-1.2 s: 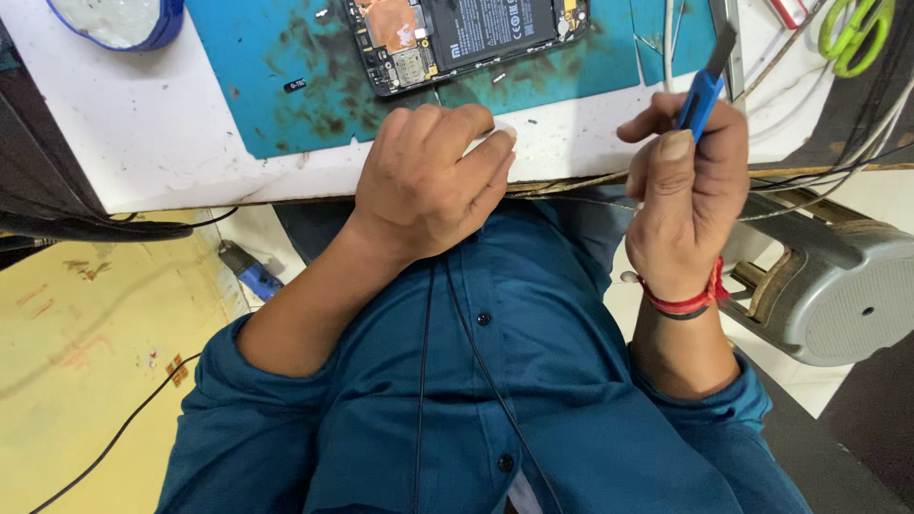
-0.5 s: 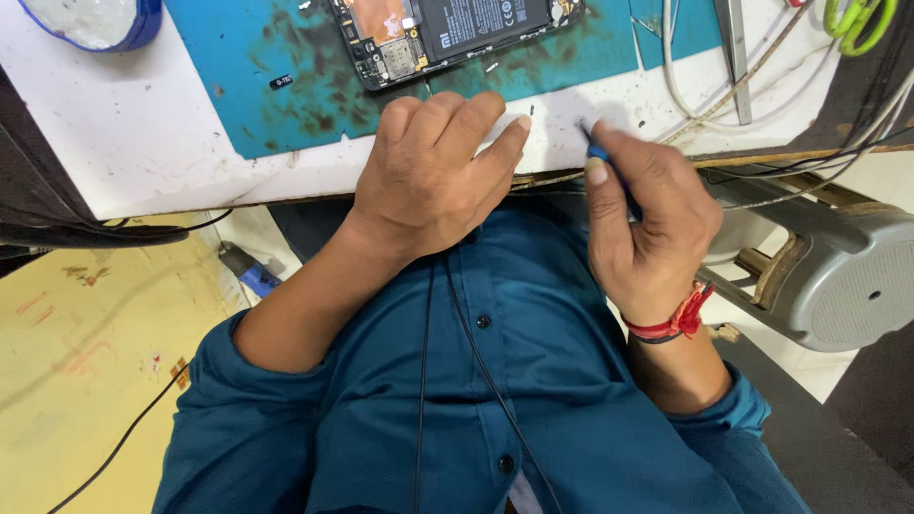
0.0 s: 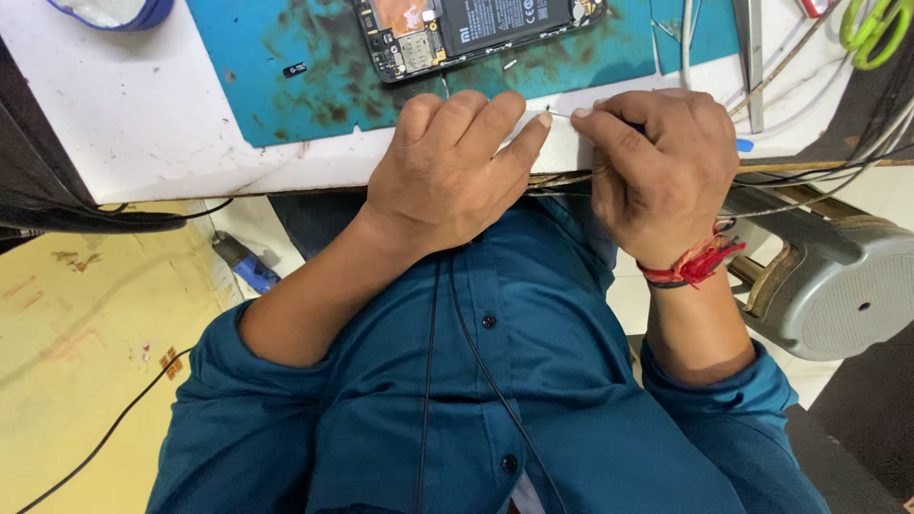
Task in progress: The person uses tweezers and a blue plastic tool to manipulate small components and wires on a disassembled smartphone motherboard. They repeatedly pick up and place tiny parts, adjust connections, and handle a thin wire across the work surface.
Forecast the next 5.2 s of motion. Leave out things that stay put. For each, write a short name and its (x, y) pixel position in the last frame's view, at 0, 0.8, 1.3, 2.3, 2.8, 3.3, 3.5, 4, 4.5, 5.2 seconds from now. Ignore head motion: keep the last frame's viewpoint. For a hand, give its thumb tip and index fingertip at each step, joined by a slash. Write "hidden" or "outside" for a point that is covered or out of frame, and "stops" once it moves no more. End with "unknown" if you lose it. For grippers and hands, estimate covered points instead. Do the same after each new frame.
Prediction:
blue plastic blade tool: (640, 131) (629, 131) (620, 135) (639, 140) hidden hidden hidden hidden hidden hidden
metal tweezers: (750, 47) (750, 47) (750, 47) (750, 47) (750, 47) (842, 9) outside (692, 139) (681, 113) (696, 102)
left hand: (519, 156)/(533, 116) (514, 153)/(531, 112) (519, 146)/(526, 113) (515, 151)/(524, 116) (522, 147)/(507, 144) (521, 150)/(521, 124) (517, 155)/(530, 124) (510, 153)/(537, 110) (509, 151)/(535, 109) (505, 144)/(509, 111)
right hand: (608, 137)/(585, 118) (603, 135)/(574, 117) (598, 146)/(564, 118) (613, 145)/(586, 120) unknown

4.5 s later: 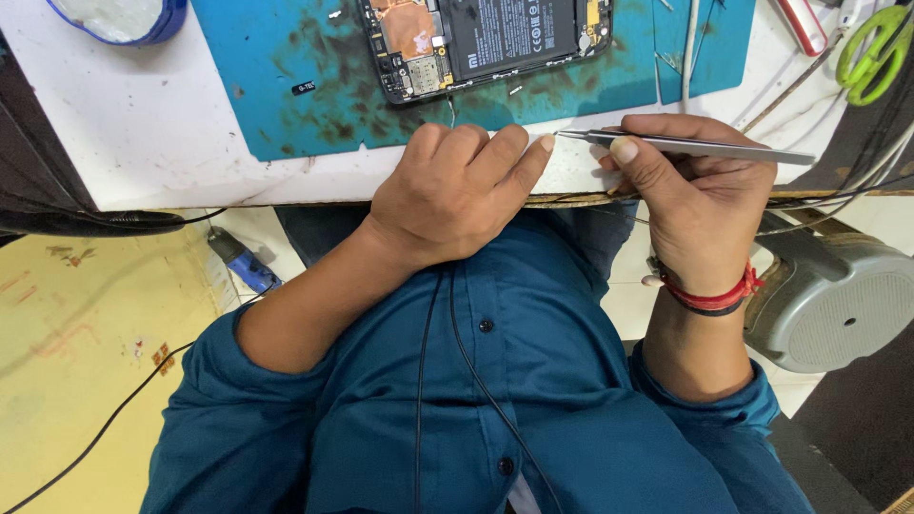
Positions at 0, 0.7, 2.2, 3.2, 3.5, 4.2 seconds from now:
metal tweezers: (688, 147) (704, 139) (620, 143) stops
left hand: (515, 173)/(543, 133) (512, 166)/(518, 135) (480, 129)/(495, 91) (482, 133)/(505, 85) (484, 134)/(503, 94) (506, 136)/(471, 118)
right hand: (625, 144)/(634, 120) (632, 125)/(643, 118) (574, 125)/(592, 116) (571, 126)/(590, 113) (578, 126)/(599, 116) (582, 128)/(604, 114)

